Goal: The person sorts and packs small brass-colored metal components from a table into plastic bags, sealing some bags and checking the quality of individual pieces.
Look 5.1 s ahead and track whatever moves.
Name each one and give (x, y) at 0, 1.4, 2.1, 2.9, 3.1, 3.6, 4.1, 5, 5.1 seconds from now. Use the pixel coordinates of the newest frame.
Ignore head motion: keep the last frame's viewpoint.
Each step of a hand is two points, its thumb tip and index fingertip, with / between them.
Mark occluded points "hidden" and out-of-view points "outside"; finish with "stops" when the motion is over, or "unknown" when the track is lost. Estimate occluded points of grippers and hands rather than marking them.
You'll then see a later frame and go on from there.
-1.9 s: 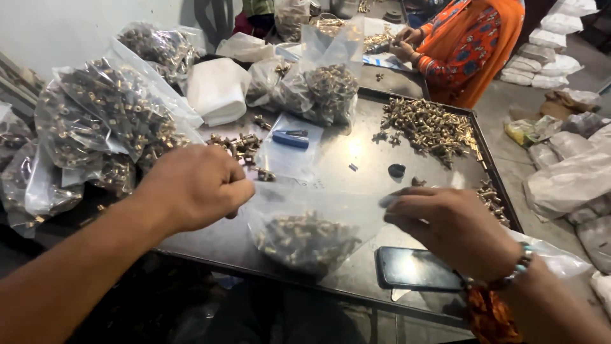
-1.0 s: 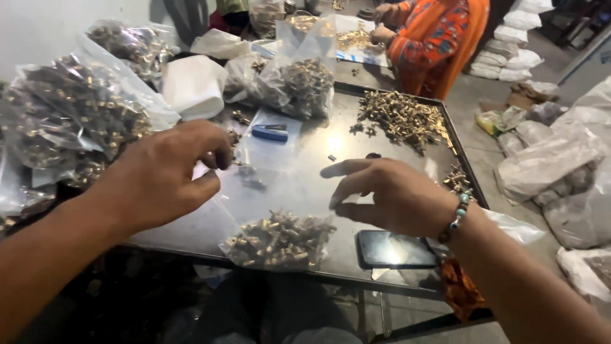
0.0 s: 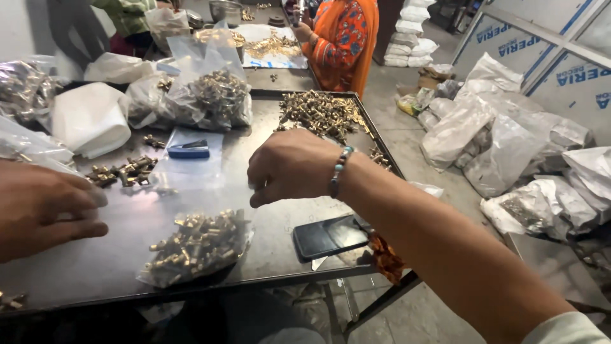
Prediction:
clear plastic bag of brass parts: (194, 239) (187, 229) (184, 236) (180, 238) (179, 237) (180, 236) (213, 229) (209, 237) (209, 236)
left hand: (103, 233)/(85, 231) (94, 188)/(107, 192) (103, 186)/(102, 189) (127, 216)/(137, 202) (120, 211)/(129, 187) (131, 209)/(133, 189) (130, 191)/(144, 182) (149, 215)/(157, 201) (151, 219)/(151, 211)
right hand: (257, 203)/(260, 188) (230, 167)/(219, 178) (243, 173)/(238, 175) (223, 198)/(208, 187) (235, 203)/(219, 189) (236, 201)/(220, 195) (267, 193)/(251, 180) (266, 209)/(256, 196) (265, 209)/(257, 202)

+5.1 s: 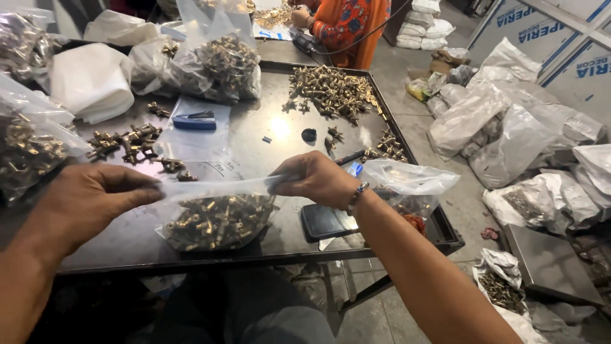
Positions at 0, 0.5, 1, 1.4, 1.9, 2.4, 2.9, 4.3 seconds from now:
clear plastic bag of brass parts: (218, 215) (212, 222) (215, 218) (216, 220) (226, 220) (215, 221) (204, 229) (200, 207)
left hand: (157, 195)/(157, 186) (175, 198)/(171, 194) (170, 184)/(172, 189) (178, 184)/(170, 180) (215, 211)/(211, 202) (199, 202)/(207, 192) (182, 214)/(189, 202) (209, 130)/(197, 117)
right hand: (276, 191)/(268, 182) (213, 202)/(225, 191) (213, 180)/(235, 191) (234, 196)/(239, 195) (236, 193)/(240, 192) (229, 193)/(226, 192) (215, 206)/(212, 202) (222, 206)/(220, 202)

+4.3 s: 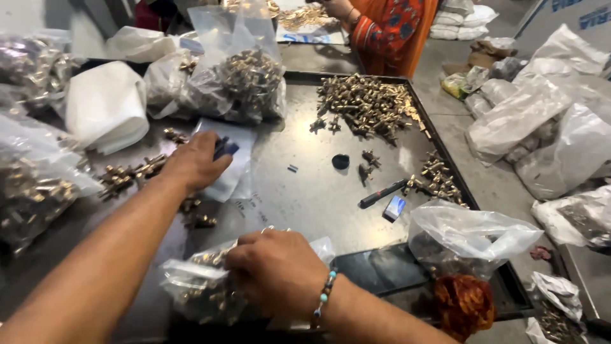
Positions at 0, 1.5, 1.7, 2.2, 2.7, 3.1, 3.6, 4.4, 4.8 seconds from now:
clear plastic bag of brass parts: (212, 285) outside outside outside outside (274, 329) (270, 323) (213, 302) (208, 291)
blue stapler: (223, 149) (195, 300) (225, 294) (229, 284) (266, 278) (294, 273) (276, 260) (128, 280) (128, 280)
left hand: (226, 161)/(213, 145) (193, 322)/(193, 283) (221, 317)/(223, 279) (231, 304)/(228, 275) (267, 286)/(260, 266) (295, 291)/(287, 261) (278, 279)/(268, 243) (190, 335)/(179, 249) (201, 324)/(171, 262)
right hand: (239, 282)/(236, 275) (266, 286)/(271, 275) (266, 284)/(269, 273) (300, 273)/(291, 266) (294, 268)/(292, 258) (322, 262)/(324, 256) (318, 280)/(321, 231) (277, 285)/(286, 246) (273, 243)/(272, 235)

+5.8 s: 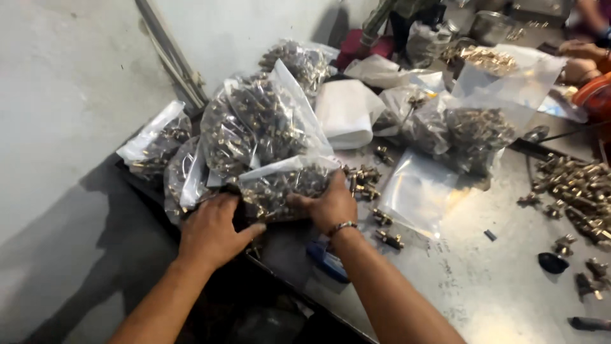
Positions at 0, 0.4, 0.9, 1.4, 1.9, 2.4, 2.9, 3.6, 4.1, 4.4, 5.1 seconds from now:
clear plastic bag of brass parts: (282, 189) (287, 182) (287, 182) (287, 182) (290, 191) (248, 202) stops
blue stapler: (327, 262) (327, 262) (327, 262) (327, 262) (327, 262) (313, 265) (299, 267) (369, 187) (341, 189) (351, 183) (376, 169)
flat empty clear plastic bags: (420, 193) (420, 193) (420, 193) (420, 193) (420, 193) (420, 193) (420, 193) (420, 193) (420, 193) (402, 231) (372, 170)
small pile of brass fittings: (363, 182) (340, 178) (355, 187) (362, 242) (372, 238) (324, 244) (346, 268) stops
few loose brass fittings: (250, 247) (247, 242) (283, 251) (344, 294) (344, 294) (344, 294) (344, 294) hidden hidden hidden hidden
brass valve fitting: (383, 155) (383, 155) (383, 155) (383, 155) (383, 155) (383, 155) (357, 162) hidden hidden hidden hidden
left hand: (258, 222)/(230, 198) (256, 229)/(231, 223) (292, 251)/(275, 243) (332, 262)/(331, 241) (332, 213)/(334, 207) (306, 261)/(311, 229) (304, 281)/(305, 256) (363, 199)/(357, 177) (383, 251)/(383, 233) (360, 201)/(370, 190) (370, 198)/(378, 182)
right hand: (290, 197)/(328, 174) (335, 195)/(346, 158) (337, 192)/(334, 178) (361, 268)/(372, 220) (373, 250)/(395, 216) (336, 212)/(350, 183) (342, 166)/(352, 152) (291, 249)/(287, 225) (298, 295)/(288, 272) (395, 276)/(403, 246) (390, 203)/(392, 185)

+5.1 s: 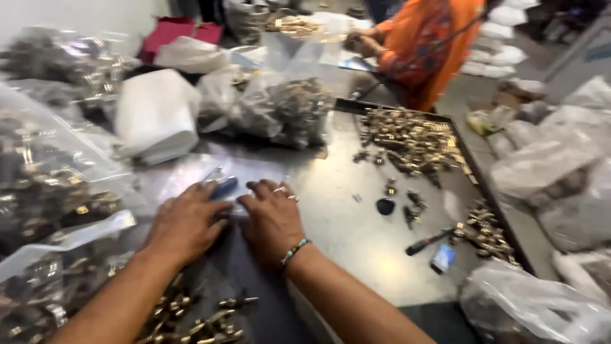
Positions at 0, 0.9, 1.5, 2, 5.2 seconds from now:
blue stapler: (220, 187) (171, 181) stops
round black knob: (385, 205) (347, 255) outside outside hidden
small pile of brass fittings: (205, 315) (218, 327) (207, 311) (176, 298) (176, 298)
large pile of brass fittings: (409, 139) (409, 139) (409, 139) (409, 139) (389, 219)
left hand: (226, 221)/(230, 199) outside/(232, 289) (244, 337)/(228, 306) outside/(292, 340) unknown
right hand: (247, 222)/(242, 202) (348, 260)/(339, 238) outside/(326, 311) outside/(326, 325) (411, 145)/(421, 127)

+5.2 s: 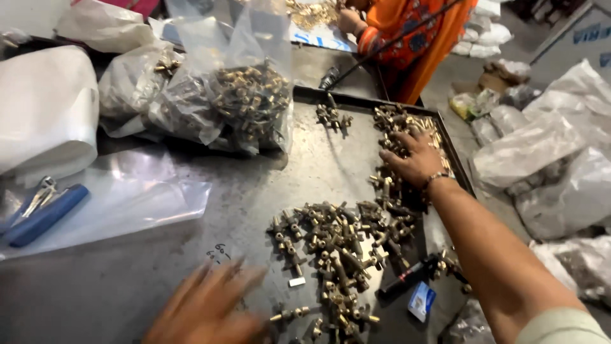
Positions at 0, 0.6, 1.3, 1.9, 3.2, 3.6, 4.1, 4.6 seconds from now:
large pile of brass fittings: (348, 244) (317, 290) (317, 264) (297, 304) outside stops
small cluster of brass fittings: (332, 117) (332, 117) (302, 120) (258, 250) hidden hidden hidden hidden
right hand: (377, 156)/(390, 134) (305, 242)/(297, 224) (300, 133)/(300, 121) (235, 274)/(241, 254) outside outside outside outside

